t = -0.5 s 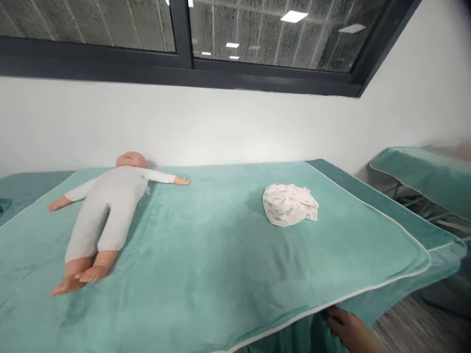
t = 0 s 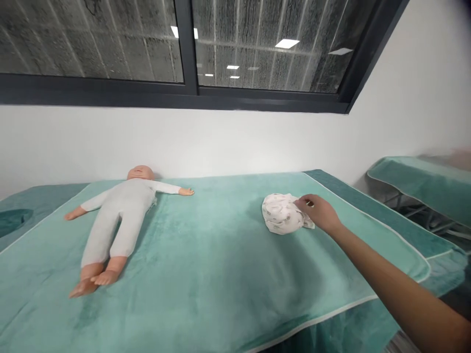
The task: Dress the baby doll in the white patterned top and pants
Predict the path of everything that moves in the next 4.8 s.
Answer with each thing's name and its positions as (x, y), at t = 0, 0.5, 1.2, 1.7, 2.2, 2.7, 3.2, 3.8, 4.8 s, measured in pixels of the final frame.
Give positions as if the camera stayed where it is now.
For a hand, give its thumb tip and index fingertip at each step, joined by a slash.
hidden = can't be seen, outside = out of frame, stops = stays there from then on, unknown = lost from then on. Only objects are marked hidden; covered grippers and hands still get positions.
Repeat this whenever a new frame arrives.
white patterned baby top: (285, 214) (293, 203) (228, 258) (224, 271) (226, 271) (217, 270) (209, 272) (210, 239) (219, 245)
white patterned baby pants: hidden hidden (267, 233) (247, 221) (315, 228) (320, 231) stops
right hand: (299, 203)/(303, 204) (310, 164)/(313, 173) (245, 261)/(236, 254) (266, 222)/(264, 219) (311, 230)/(316, 216) (226, 237)/(224, 229) (219, 221)/(213, 219) (271, 218)/(260, 211) (235, 223)/(230, 212)

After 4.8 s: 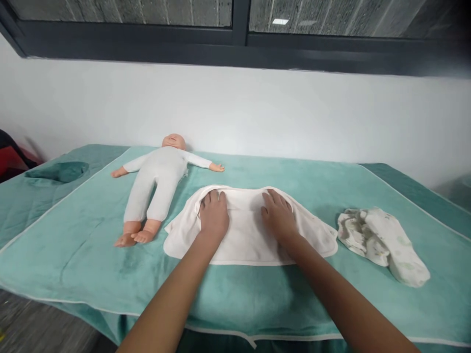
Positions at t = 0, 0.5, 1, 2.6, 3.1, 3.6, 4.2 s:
white patterned baby top: (247, 226) (247, 202) (244, 199) (242, 200) (238, 201) (248, 195) (247, 199)
left hand: (218, 207)/(223, 198) (223, 187)/(223, 174) (228, 182)/(225, 173) (296, 229)/(290, 209) (293, 218)/(293, 217) (297, 220)/(294, 221) (289, 218)/(297, 220)
right hand: (268, 208)/(263, 194) (271, 193)/(261, 175) (259, 183)/(263, 167) (312, 172)/(313, 175) (317, 176)/(313, 183) unknown

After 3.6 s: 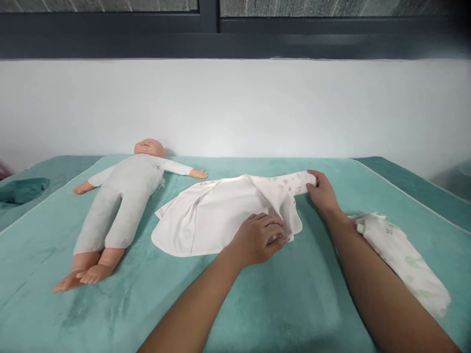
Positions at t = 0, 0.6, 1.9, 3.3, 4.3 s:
white patterned baby top: (227, 213) (229, 215) (224, 233) (232, 229) (208, 233)
left hand: (288, 240)/(285, 240) (277, 241)/(287, 241) (161, 235)/(169, 224) (195, 265)/(198, 270) (189, 263)/(197, 265)

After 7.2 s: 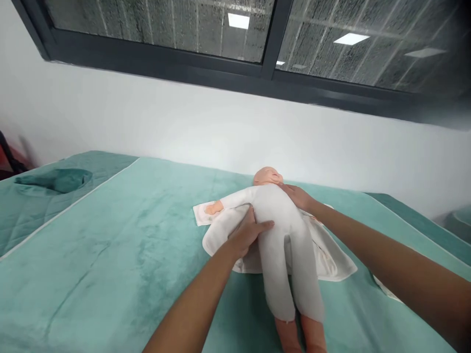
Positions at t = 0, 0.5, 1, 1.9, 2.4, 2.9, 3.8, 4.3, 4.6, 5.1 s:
baby doll with white cloth body: (278, 214) (281, 219) (291, 223) (291, 222) (291, 218) (277, 219) (281, 222) (266, 225) (258, 225) (257, 221)
white patterned baby top: (254, 245) (254, 245) (254, 240) (254, 238) (258, 238) (254, 233) (309, 240) (310, 240) (296, 244) (306, 232)
left hand: (269, 220)/(262, 203) (264, 216)/(261, 212) (232, 205)/(232, 209) (236, 202)/(237, 209) (248, 206)/(246, 209) (267, 196)/(265, 201) (303, 199)/(298, 194) (293, 197)/(295, 195) (288, 200)/(292, 197) (285, 202)/(285, 199)
right hand: (279, 183)/(276, 193) (240, 200)/(240, 195) (243, 198)/(243, 195) (291, 193)/(290, 196) (306, 203)/(305, 202) (297, 212)/(294, 199) (328, 217)/(324, 212) (341, 202)/(331, 203) (313, 216)/(313, 221) (351, 201)/(340, 207)

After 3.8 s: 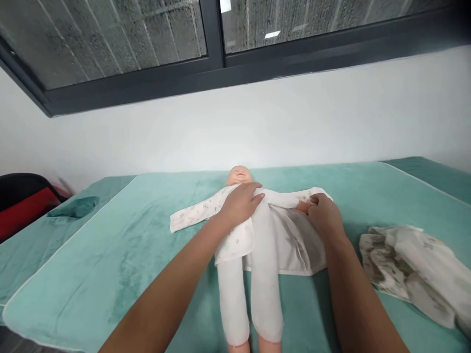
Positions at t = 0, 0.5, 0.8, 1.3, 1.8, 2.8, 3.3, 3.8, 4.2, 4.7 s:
baby doll with white cloth body: (249, 221) (243, 224) (238, 224) (235, 221) (239, 223) (239, 229) (239, 229) (239, 229) (239, 229) (238, 215)
white patterned baby top: (283, 235) (284, 236) (278, 240) (280, 227) (273, 229) (242, 226) (236, 226) (236, 226) (237, 224) (235, 209)
left hand: (262, 195)/(263, 188) (261, 192)/(266, 188) (254, 196)/(263, 191) (254, 198)/(258, 194) (280, 203)/(280, 197) (220, 213)/(226, 211) (171, 234)/(177, 221) (164, 231)/(169, 220) (208, 223)/(212, 221) (215, 201)/(217, 200)
right hand: (312, 205)/(310, 199) (318, 187)/(310, 190) (294, 207)/(296, 212) (327, 186)/(319, 193) (274, 213)/(268, 193) (259, 225)/(253, 223) (266, 263)/(267, 256) (281, 239)/(283, 237) (260, 216)/(263, 221) (256, 202)/(261, 204)

